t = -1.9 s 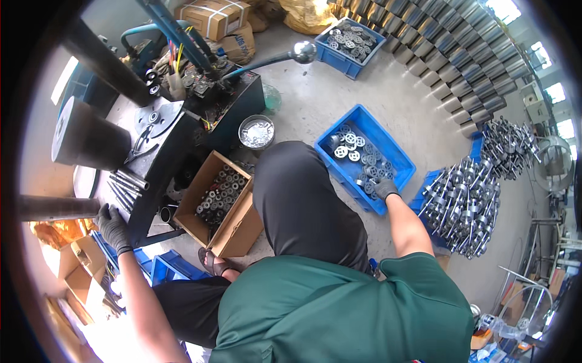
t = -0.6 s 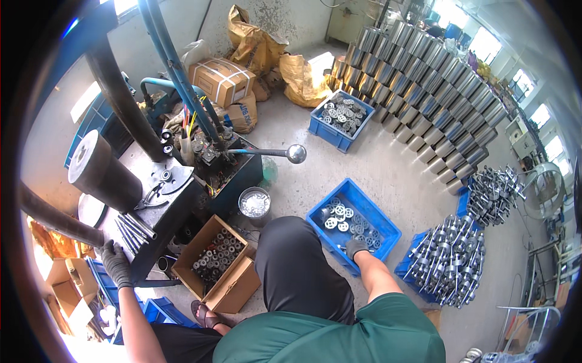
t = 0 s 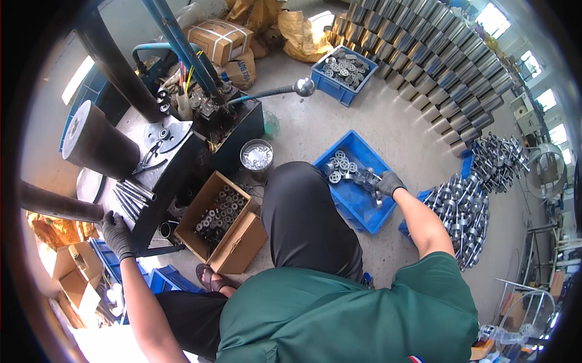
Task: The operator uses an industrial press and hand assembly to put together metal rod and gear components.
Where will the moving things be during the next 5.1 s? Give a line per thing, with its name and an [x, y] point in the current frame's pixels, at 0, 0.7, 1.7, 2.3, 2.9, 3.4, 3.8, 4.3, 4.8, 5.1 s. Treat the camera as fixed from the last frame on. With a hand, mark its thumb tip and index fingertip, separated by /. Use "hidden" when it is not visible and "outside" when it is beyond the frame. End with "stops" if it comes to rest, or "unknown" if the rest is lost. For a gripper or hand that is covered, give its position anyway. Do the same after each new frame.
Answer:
round slotted metal gear: hidden hidden hidden hidden hidden [373, 178] [419, 113] [189, 195] [196, 223] [186, 232]
pair of slotted metal gears: hidden hidden hidden hidden hidden [369, 172] [406, 97] [275, 165] [147, 253] [142, 249]
steel shaft with collar: [376, 176] [394, 192] hidden hidden hidden hidden [407, 147] hidden hidden hidden
left hand: [116, 214]/[110, 213] [114, 214]/[108, 212] [114, 215]/[109, 214] [113, 218]/[108, 216] [115, 214]/[110, 214] [117, 214]/[113, 213] [106, 212]/[102, 210] [213, 253]/[176, 211] [205, 239]/[178, 211] [203, 236]/[177, 213]
right hand: [376, 188]/[379, 183] [390, 181]/[389, 180] [334, 180]/[336, 174] [328, 180]/[339, 177] [337, 185]/[340, 188] [381, 174]/[375, 181] [430, 121]/[415, 119] [208, 221]/[206, 216] [182, 211]/[185, 225] [179, 216]/[186, 231]

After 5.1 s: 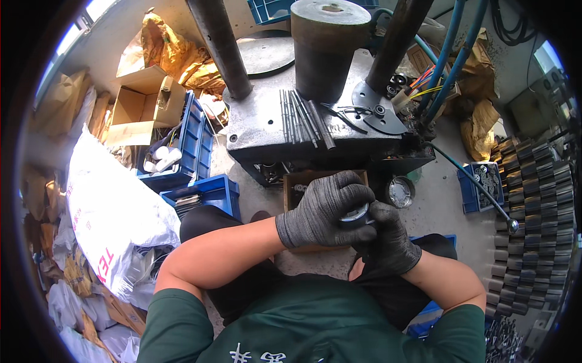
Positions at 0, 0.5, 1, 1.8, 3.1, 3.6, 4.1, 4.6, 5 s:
round slotted metal gear: [356, 216] [363, 207] [370, 218] [386, 183] [381, 160] [398, 145] [392, 38] [342, 6] [341, 6]
pair of slotted metal gears: [353, 212] [343, 186] [312, 183] [304, 164] [317, 159] stops
steel shaft with collar: hidden [362, 261] [366, 261] [375, 223] [366, 204] [343, 164] [343, 145] [346, 142] [349, 142]
left hand: [366, 233]/[370, 197] [349, 183]/[352, 181] [301, 149]/[321, 165] [299, 156]/[302, 154] [368, 228]/[370, 221] [360, 187]/[361, 189] [356, 163]/[356, 163] [357, 158]/[351, 147] [358, 159]/[352, 148]
right hand: [374, 205]/[348, 211] [373, 203]/[349, 210] [382, 211]/[356, 220] [398, 174]/[379, 182] [382, 169]/[384, 147] [399, 154]/[403, 133] [384, 43]/[388, 29] [335, 11]/[347, 6] [346, 3]/outside

